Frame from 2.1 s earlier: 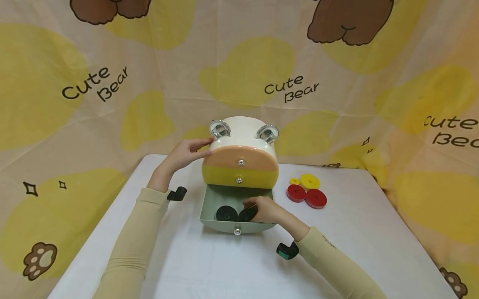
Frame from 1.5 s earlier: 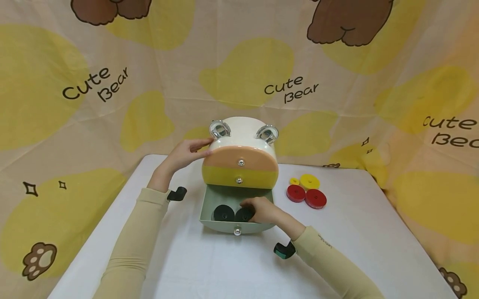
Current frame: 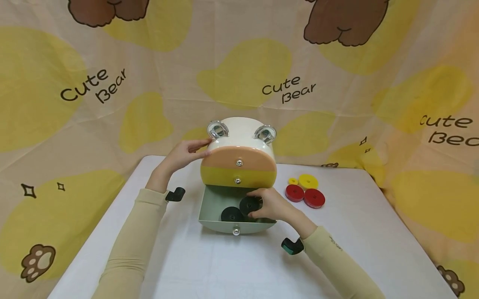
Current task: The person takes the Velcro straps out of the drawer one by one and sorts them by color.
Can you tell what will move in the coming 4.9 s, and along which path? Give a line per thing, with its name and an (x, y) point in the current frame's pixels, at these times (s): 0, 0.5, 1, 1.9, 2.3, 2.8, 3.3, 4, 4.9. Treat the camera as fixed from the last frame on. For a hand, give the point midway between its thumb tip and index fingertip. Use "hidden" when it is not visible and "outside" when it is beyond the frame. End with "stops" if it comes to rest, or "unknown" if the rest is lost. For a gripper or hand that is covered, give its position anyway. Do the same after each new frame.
small black Velcro roll: (250, 206) (252, 201) (263, 199) (289, 198) (295, 203) (298, 208) stops
right hand: (245, 206) (249, 201) (259, 199) (286, 198) (292, 203) (295, 207) (295, 208) (295, 207) (298, 205)

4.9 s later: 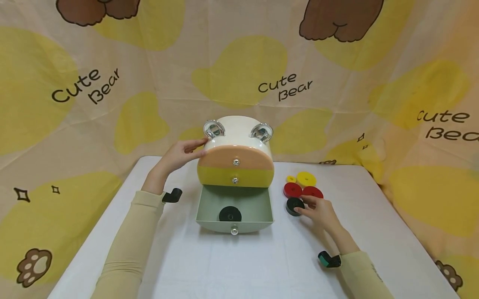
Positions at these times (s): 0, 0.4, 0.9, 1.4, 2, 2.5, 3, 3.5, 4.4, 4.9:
right hand: (296, 204) (296, 204) (284, 206) (266, 204) (246, 205) (235, 209) (230, 212) stops

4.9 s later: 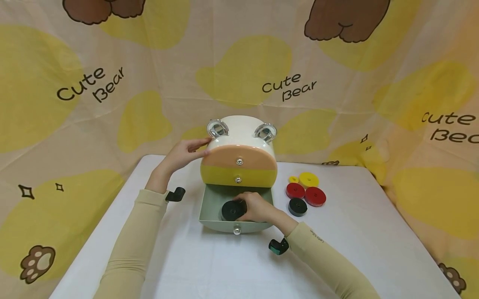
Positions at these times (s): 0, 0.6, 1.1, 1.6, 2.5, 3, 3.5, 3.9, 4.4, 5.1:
large black Velcro roll: (233, 210) (237, 204) (250, 199) (265, 196) (294, 198) (306, 203) (314, 210) (319, 213) stops
right hand: (231, 212) (235, 206) (247, 200) (264, 196) (292, 198) (305, 203) (314, 209) (318, 213) stops

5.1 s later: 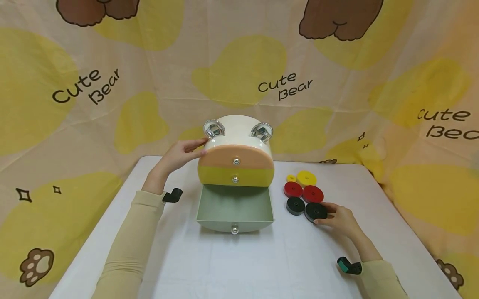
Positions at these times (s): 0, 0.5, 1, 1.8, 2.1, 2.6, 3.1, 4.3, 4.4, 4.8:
green drawer: (235, 210) (235, 210) (235, 210) (235, 210) (235, 210) (235, 210) (235, 210) (234, 203) stops
right hand: (314, 213) (315, 212) (315, 208) (281, 217) (268, 224) (251, 232) (236, 237) (232, 222) (232, 221) (231, 215)

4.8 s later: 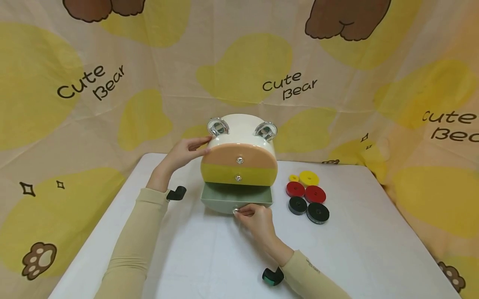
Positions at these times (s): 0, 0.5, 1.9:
right hand: (234, 214) (234, 207) (234, 198)

